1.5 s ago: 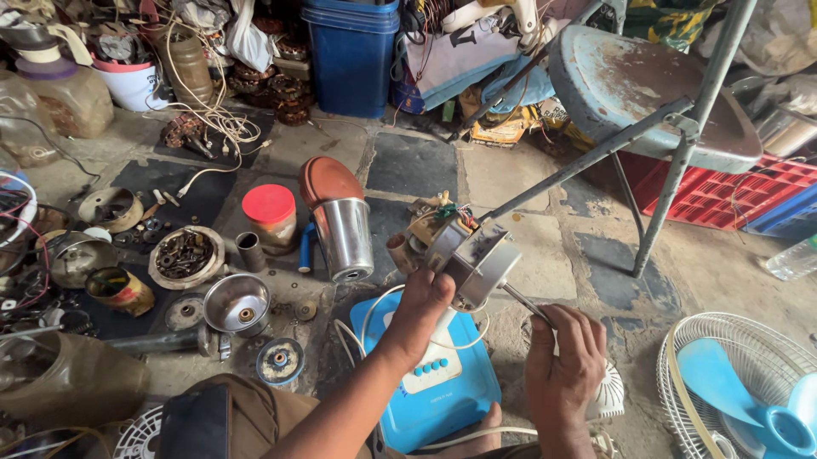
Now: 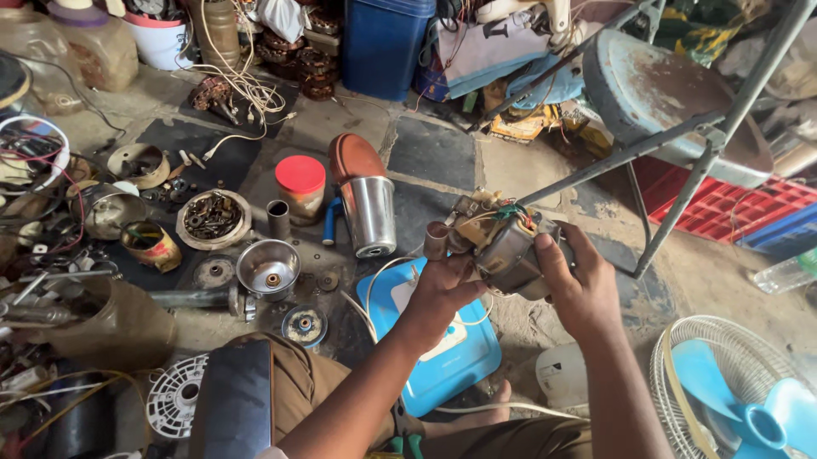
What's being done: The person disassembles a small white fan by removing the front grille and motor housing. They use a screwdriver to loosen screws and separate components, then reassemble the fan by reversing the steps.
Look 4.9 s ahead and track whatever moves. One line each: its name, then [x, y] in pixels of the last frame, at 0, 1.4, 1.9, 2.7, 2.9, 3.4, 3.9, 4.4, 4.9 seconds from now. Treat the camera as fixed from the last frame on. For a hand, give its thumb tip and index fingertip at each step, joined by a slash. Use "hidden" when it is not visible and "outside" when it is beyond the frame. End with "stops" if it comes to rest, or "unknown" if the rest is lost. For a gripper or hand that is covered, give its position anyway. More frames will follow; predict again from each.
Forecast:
table fan body with exposed motor and blue base: [500, 252] [530, 304] [477, 292] [389, 381] [377, 434] [342, 449] [345, 448] [358, 440] [373, 446]
yellow-handled screwdriver: hidden hidden [378, 456] [445, 445] [520, 365] [423, 357] [418, 351] [423, 350] [437, 356]
left hand: [486, 290]/[497, 251] [547, 369]/[525, 280] [435, 310]/[469, 262] [401, 440]/[367, 340] outside/[362, 404] outside/[334, 428] outside/[339, 426] outside/[351, 412] outside/[362, 420]
right hand: [544, 237]/[557, 227] [530, 406]/[584, 366] [429, 424]/[439, 385] [461, 447]/[459, 434] [545, 368]/[536, 349] [434, 346]/[434, 314] [428, 340]/[428, 312] [459, 304]/[439, 315] [478, 305]/[473, 302]

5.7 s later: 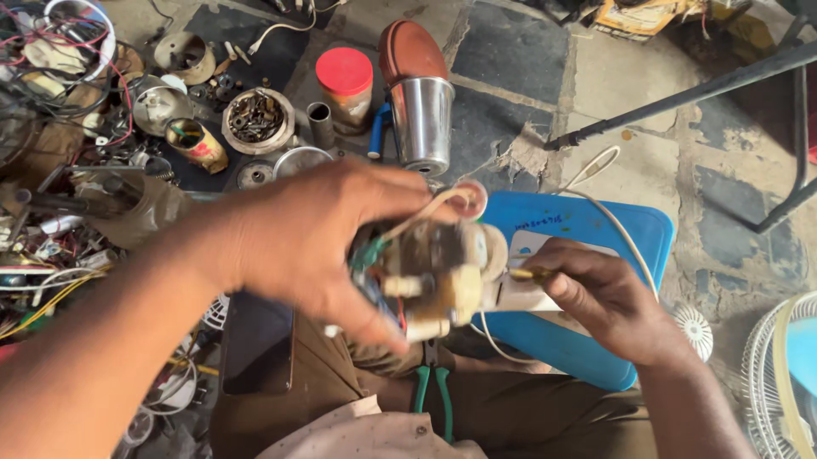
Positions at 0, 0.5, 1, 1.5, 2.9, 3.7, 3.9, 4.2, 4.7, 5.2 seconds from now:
table fan body with exposed motor and blue base: [434, 278] [415, 244] [428, 232] [433, 231] [427, 234] [434, 234] [429, 234] [434, 233] [430, 232] [426, 240]
yellow-handled screwdriver: [530, 273] [521, 240] [523, 237] [526, 238] [519, 240] [538, 241] [521, 240] [532, 241] [522, 242] [527, 233]
left hand: [381, 356]/[448, 231] [354, 316]/[422, 203] [377, 308]/[433, 194] [390, 312]/[441, 193] [381, 315]/[435, 198] [385, 313]/[435, 195] [383, 313]/[437, 196] [386, 311]/[434, 200] [384, 312]/[445, 178] [379, 314]/[430, 188]
right hand: [550, 289]/[526, 279] [497, 255]/[505, 232] [499, 247]/[513, 227] [503, 249]/[519, 229] [511, 249]/[509, 237] [508, 248]/[525, 229] [511, 255]/[508, 240] [524, 256]/[523, 229] [520, 257]/[512, 237] [490, 241]/[472, 246]

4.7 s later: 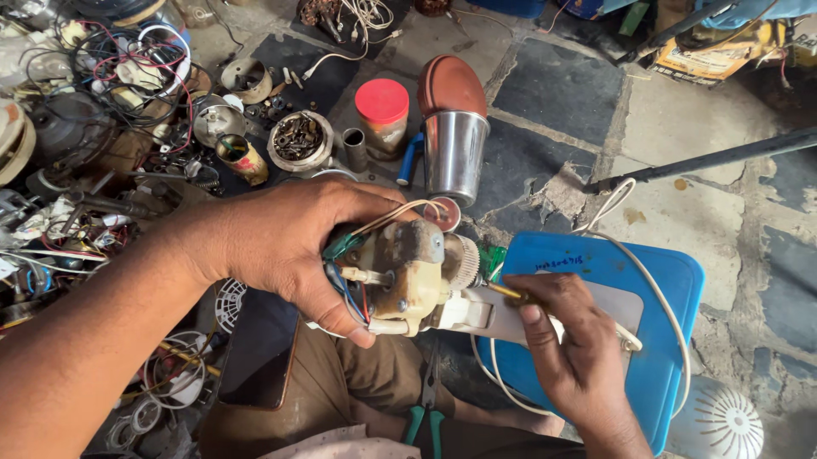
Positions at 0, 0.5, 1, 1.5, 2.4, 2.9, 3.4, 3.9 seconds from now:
table fan body with exposed motor and blue base: [414, 274] [411, 281] [392, 284] [376, 283] [362, 295] [353, 296] stops
yellow-handled screwdriver: [516, 296] [518, 283] [508, 286] [504, 289] [460, 273] [477, 304] stops
small gear screw: [480, 279] [468, 279] [456, 279] [449, 274] [430, 280] [420, 283] [418, 288] [417, 290]
left hand: [354, 350]/[438, 220] [350, 351]/[424, 228] [336, 356]/[413, 226] [332, 352]/[403, 227] [314, 361]/[379, 260] [306, 361]/[369, 264] stops
right hand: [524, 308]/[516, 286] [488, 288]/[473, 290] [453, 291]/[461, 272] [464, 279]/[465, 265] [421, 278]/[429, 257] [424, 297]/[427, 281] [418, 301]/[422, 281] [416, 305]/[419, 284]

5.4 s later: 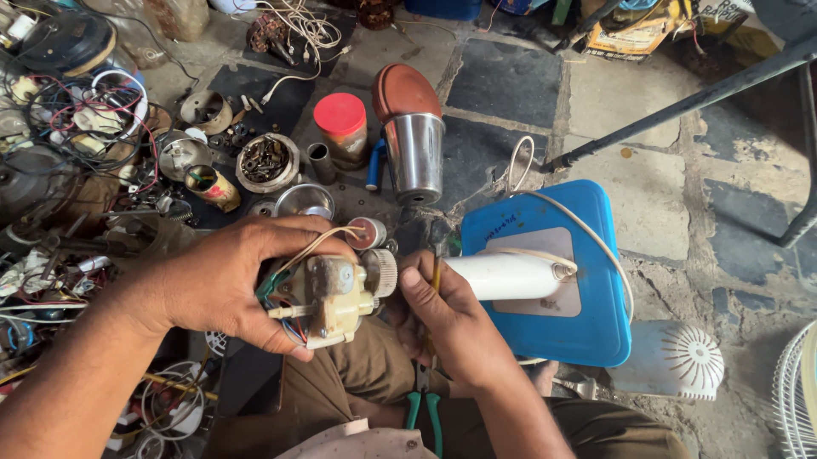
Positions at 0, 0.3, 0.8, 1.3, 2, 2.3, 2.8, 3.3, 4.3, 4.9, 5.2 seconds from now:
table fan body with exposed motor and blue base: [342, 296] [343, 298] [429, 228] [484, 197] [474, 180] [476, 178] [489, 181] [480, 204] [494, 209] stops
yellow-handled screwdriver: [435, 280] [434, 240] [518, 213] [538, 221] [541, 336] [551, 344] [646, 171] [633, 277] [629, 294] [625, 242] [614, 246]
left hand: [301, 358]/[352, 264] [304, 361]/[354, 265] [450, 268]/[425, 165] [536, 153]/[505, 146] [458, 98]/[438, 118] [450, 112]/[444, 121] [499, 111]/[497, 108] [456, 136]/[463, 110] [407, 128]/[416, 139] [413, 144]/[427, 135] [427, 142]/[437, 139]
right hand: [412, 271]/[399, 294] [403, 238]/[404, 265] [504, 169]/[480, 184] [560, 173]/[534, 181] [540, 323]/[546, 308] [547, 330]/[547, 318] [614, 171]/[639, 137] [581, 260]/[584, 241] [615, 317]/[640, 284] [557, 278]/[610, 216] [558, 274]/[588, 237]

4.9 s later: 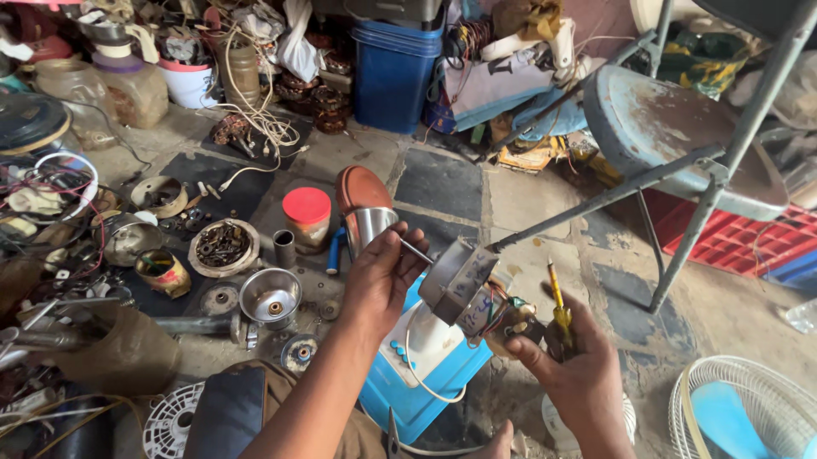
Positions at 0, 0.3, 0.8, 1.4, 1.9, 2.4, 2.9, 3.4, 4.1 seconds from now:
yellow-handled screwdriver: [560, 312] [553, 316] [562, 313] [523, 297] [517, 297] [517, 294] [547, 297] [535, 298] [538, 296]
left hand: [391, 236]/[401, 229] [401, 235]/[408, 233] [398, 217]/[382, 209] [469, 243]/[465, 244] [472, 244]/[463, 247] [473, 245]/[463, 251] [471, 239]/[459, 244] [474, 240]/[468, 239] [481, 230]/[470, 235]
right hand: [517, 344]/[546, 294] [516, 341]/[532, 310] [576, 317]/[548, 298] [537, 314]/[531, 302] [531, 322]/[519, 285] [528, 317]/[510, 288] [552, 315]/[509, 270] [548, 296]/[531, 284] [552, 292]/[538, 290]

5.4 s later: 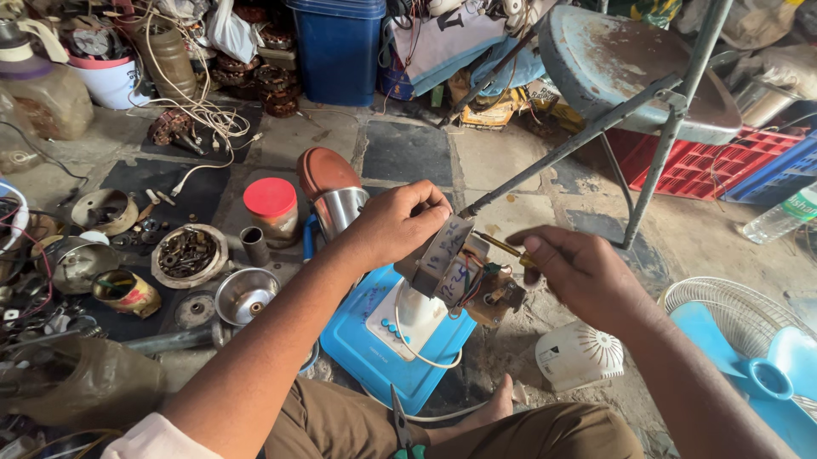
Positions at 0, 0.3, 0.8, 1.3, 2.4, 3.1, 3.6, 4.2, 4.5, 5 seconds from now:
table fan body with exposed motor and blue base: [444, 268] [444, 266] [446, 266] [448, 267] [451, 267] [450, 268] [475, 288] stops
long thin motor bolt: hidden hidden hidden [483, 235] [478, 233] [477, 226] [508, 228] [496, 248] [509, 260] [534, 280]
left hand: [447, 212]/[443, 214] [448, 211]/[443, 211] [446, 212]/[442, 210] [436, 202]/[440, 209] [446, 214]/[445, 211] [445, 215]/[445, 211] [453, 219]/[462, 212] [472, 243]/[483, 233] [485, 257]/[483, 248] [514, 281]/[517, 270]
right hand: [530, 250]/[515, 245] [519, 256]/[515, 241] [511, 251]/[515, 243] [504, 252]/[511, 244] [489, 236]/[491, 228] [486, 232]/[493, 221] [527, 245]/[534, 242] [518, 262]/[532, 255] [528, 252]/[531, 262] [557, 263]/[553, 294]

